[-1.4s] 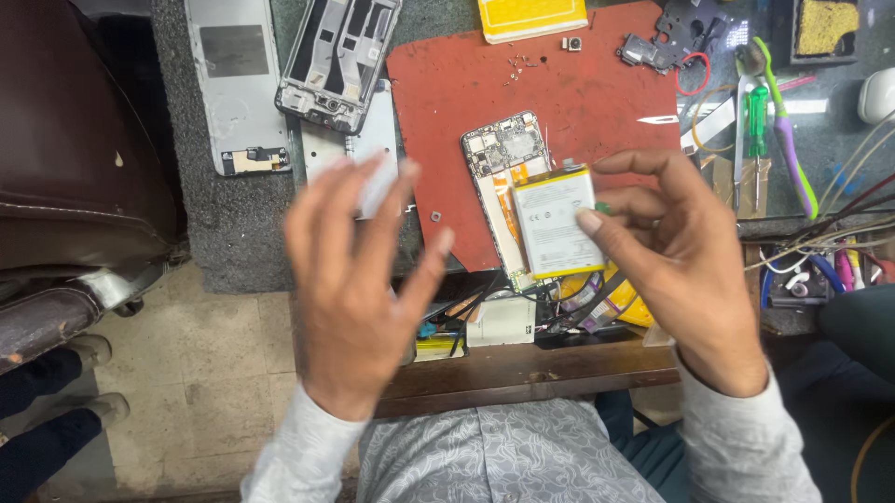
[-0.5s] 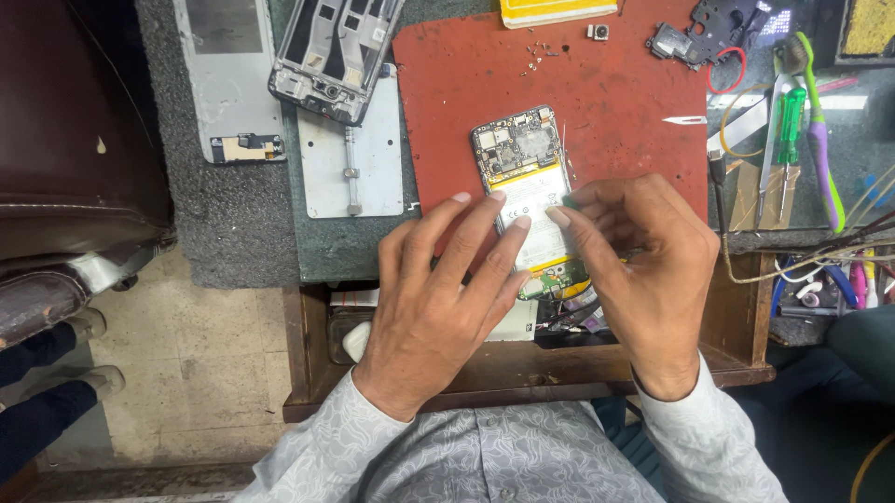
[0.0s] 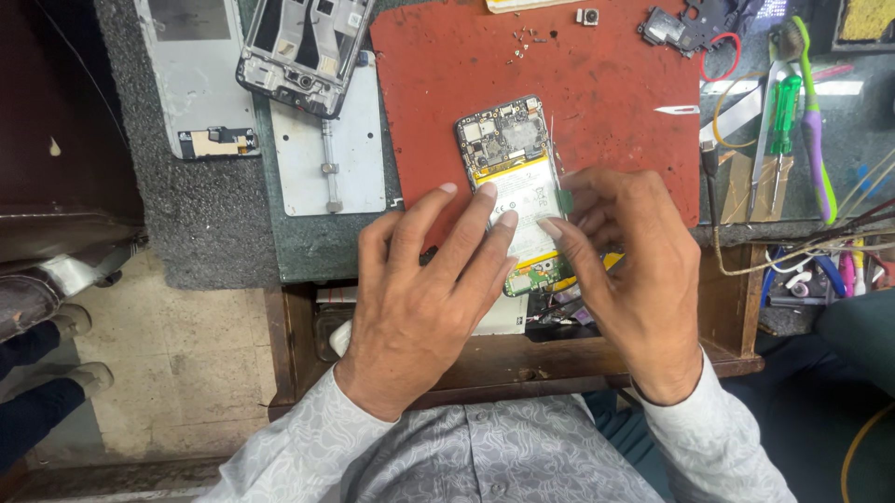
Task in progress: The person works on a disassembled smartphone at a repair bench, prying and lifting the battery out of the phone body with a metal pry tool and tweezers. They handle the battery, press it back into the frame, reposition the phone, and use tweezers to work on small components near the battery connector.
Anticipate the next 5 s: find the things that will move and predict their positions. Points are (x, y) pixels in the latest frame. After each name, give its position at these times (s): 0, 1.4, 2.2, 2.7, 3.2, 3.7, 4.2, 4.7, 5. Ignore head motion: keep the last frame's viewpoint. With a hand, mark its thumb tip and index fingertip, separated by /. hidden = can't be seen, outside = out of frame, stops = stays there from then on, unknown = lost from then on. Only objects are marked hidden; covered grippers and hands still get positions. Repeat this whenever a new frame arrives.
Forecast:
small square camera module: (587, 17) (587, 17) (587, 17) (587, 17) (587, 17) (585, 17) (584, 24) (560, 61) (485, 125)
left hand: (503, 270)/(505, 216) (516, 230)/(497, 238) (513, 234)/(498, 237) (514, 229)/(496, 241) (524, 247)/(501, 244) (496, 260)/(484, 234) (436, 208)/(429, 154) (425, 205)/(414, 148) (433, 201)/(430, 141)
right hand: (553, 224)/(575, 181) (583, 195)/(551, 143) (561, 187)/(526, 140) (542, 200)/(525, 154) (629, 184)/(624, 141) (602, 31)/(614, 15) (610, 47)/(613, 22) (572, 71)/(579, 54) (528, 150)/(486, 93)

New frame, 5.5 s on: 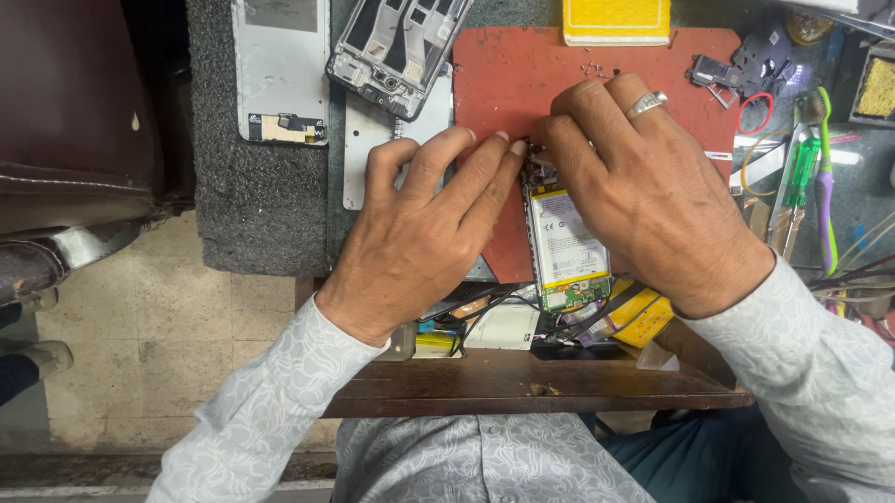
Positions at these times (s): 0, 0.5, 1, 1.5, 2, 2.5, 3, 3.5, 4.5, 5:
opened smartphone with exposed circuit board: (565, 224) (565, 224) (565, 224) (565, 224) (565, 224) (565, 224) (565, 224) (565, 224) (565, 224) (587, 226)
left hand: (490, 200)/(505, 146) (487, 193)/(504, 145) (491, 189)/(508, 144) (490, 187)/(511, 142) (503, 190)/(511, 163) (466, 186)/(518, 138) (489, 187)/(518, 144) (500, 190)/(511, 158) (496, 179)/(512, 157) (555, 160)/(572, 126)
right hand: (589, 182)/(559, 125) (583, 168)/(560, 137) (574, 187)/(558, 154) (569, 184)/(556, 150) (574, 198)/(558, 157) (574, 204)/(557, 159) (577, 201)/(560, 156) (575, 204)/(556, 151) (701, 155)/(701, 107) (598, 301)/(637, 264)

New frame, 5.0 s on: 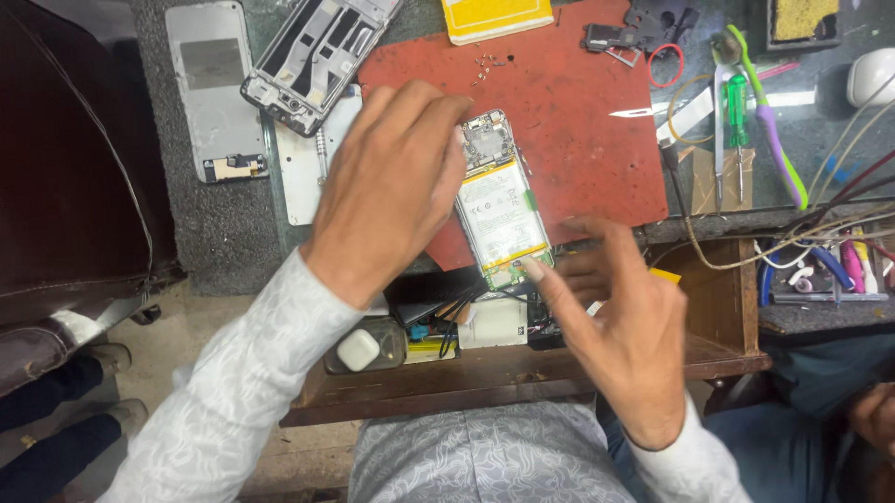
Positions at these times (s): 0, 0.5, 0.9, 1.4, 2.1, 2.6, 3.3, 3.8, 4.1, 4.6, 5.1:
white phone battery with yellow edges: (501, 215) (509, 252) (536, 315) (545, 325) (507, 317) (512, 326) (514, 350) (511, 343) (510, 340) (505, 328) (466, 327)
opened smartphone with exposed circuit board: (498, 200) (499, 232) (520, 301) (530, 313) (490, 314) (501, 318) (498, 331) (498, 325) (500, 326) (488, 325) (445, 319)
left hand: (450, 145)/(457, 112) (487, 183)/(475, 158) (508, 268)/(532, 235) (506, 278)/(524, 256) (435, 281)/(436, 241) (459, 296)/(465, 262) (482, 304)/(496, 273) (482, 304)/(491, 273) (483, 305)/(489, 282) (444, 293)/(449, 267) (397, 289)/(397, 271)
right hand: (539, 273)/(573, 231) (555, 296)/(558, 249) (599, 340)/(595, 298) (623, 318)/(629, 274) (800, 161)/(803, 151) (521, 300)/(533, 267) (515, 308)/(511, 283) (507, 306)/(506, 280) (511, 309)/(507, 285) (683, 259)/(687, 240) (888, 308)/(888, 295)

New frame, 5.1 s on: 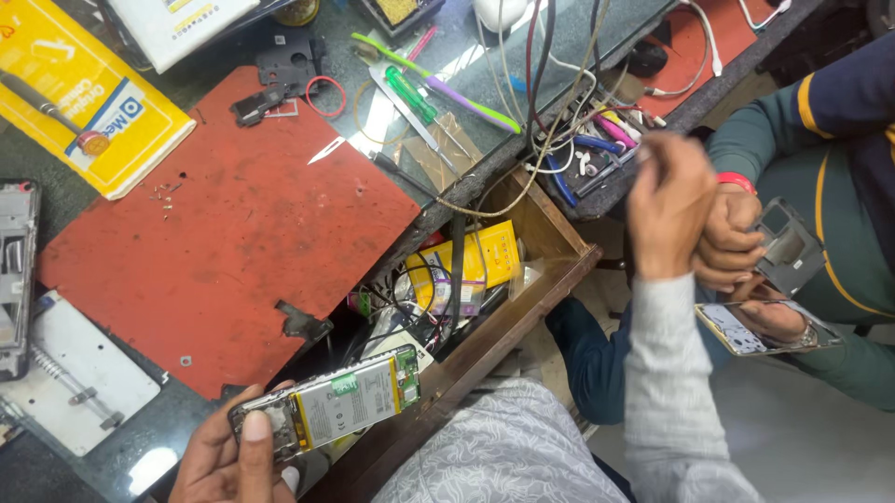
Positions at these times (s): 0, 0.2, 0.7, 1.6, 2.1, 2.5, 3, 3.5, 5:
white phone battery with yellow edges: (348, 401) (349, 408) (345, 404) (298, 426) (305, 448) (307, 448) (305, 448) (305, 448) (300, 463)
opened smartphone with exposed circuit board: (329, 405) (331, 411) (326, 409) (284, 427) (284, 442) (288, 441) (287, 444) (287, 443) (254, 460)
long metal tweezers: hidden hidden hidden (372, 231) (345, 422) (343, 426) (348, 435) (359, 444) (367, 453)
left hand: (257, 419)/(256, 398) (256, 428)/(254, 407) (251, 427)/(248, 400) (217, 441)/(229, 402) (248, 437)/(247, 394) (255, 434)/(257, 394) (257, 435)/(260, 392) (260, 436)/(265, 395) (265, 441)/(262, 408)
right hand: (641, 156)/(634, 146) (646, 121)/(647, 117) (638, 119)/(647, 113) (324, 261)/(319, 251) (286, 421)/(271, 403) (283, 424)/(266, 407) (286, 426)/(268, 412) (305, 425)/(274, 415) (323, 428)/(286, 426)

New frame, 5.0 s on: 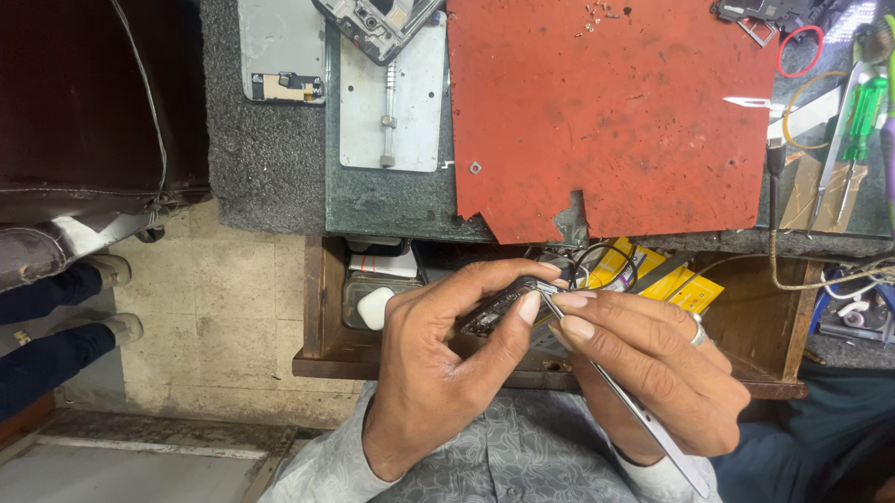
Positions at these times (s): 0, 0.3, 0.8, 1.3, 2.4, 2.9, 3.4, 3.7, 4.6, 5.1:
white phone battery with yellow edges: (545, 347) (545, 347) (546, 347) (542, 345) (568, 322) (566, 328) (560, 332) (564, 333) (554, 314) (562, 334)
opened smartphone with exposed circuit board: (503, 306) (503, 306) (505, 307) (501, 305) (555, 312) (548, 314) (543, 316) (548, 318) (541, 304) (548, 318)
long metal tweezers: (625, 398) (623, 402) (625, 410) (614, 405) (809, 361) (698, 360) (662, 334) (673, 323) (830, 363) (660, 364)
left hand: (531, 302)/(545, 272) (531, 302)/(545, 269) (534, 304)/(549, 271) (526, 298)/(543, 271) (487, 267)/(506, 241) (509, 275)/(528, 250) (523, 290)/(541, 259) (531, 293)/(547, 259) (493, 260)/(504, 234) (534, 293)/(550, 261)
right hand: (562, 331)/(579, 312) (561, 329)/(577, 310) (571, 326)/(579, 313) (562, 318)/(573, 306) (711, 320)/(737, 323) (610, 317)/(648, 303) (582, 304)/(607, 286) (592, 301)/(612, 295) (758, 356)/(770, 355) (582, 316)/(613, 303)

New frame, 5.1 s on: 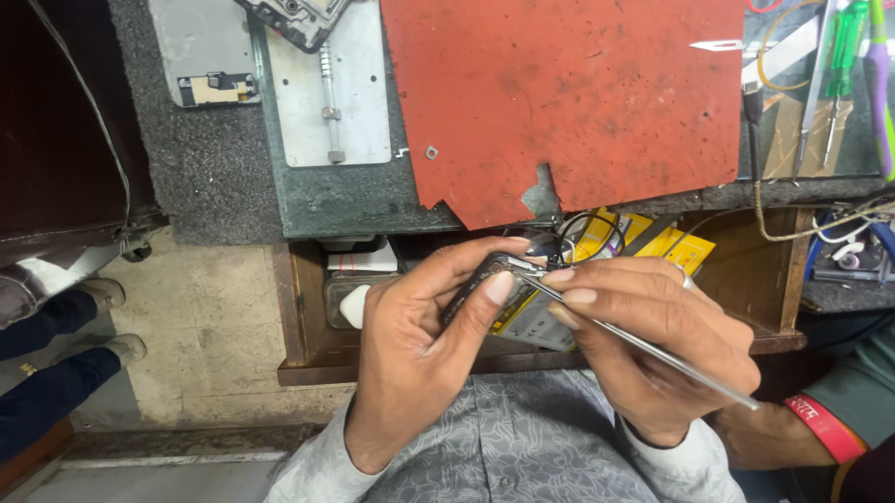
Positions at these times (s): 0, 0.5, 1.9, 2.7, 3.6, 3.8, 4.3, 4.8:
opened smartphone with exposed circuit board: (522, 305) (521, 303) (519, 299) (518, 293) (509, 284) (512, 284) (516, 296) (528, 305)
long metal tweezers: (639, 342) (630, 358) (654, 363) (604, 307) (612, 296) (612, 296) (605, 298) (615, 265)
right hand: (556, 299)/(584, 283) (548, 307)/(578, 292) (574, 316)/(618, 299) (540, 291)/(557, 254) (543, 288)/(557, 252) (540, 289)/(557, 253) (536, 290)/(553, 254) (547, 273)/(548, 242)

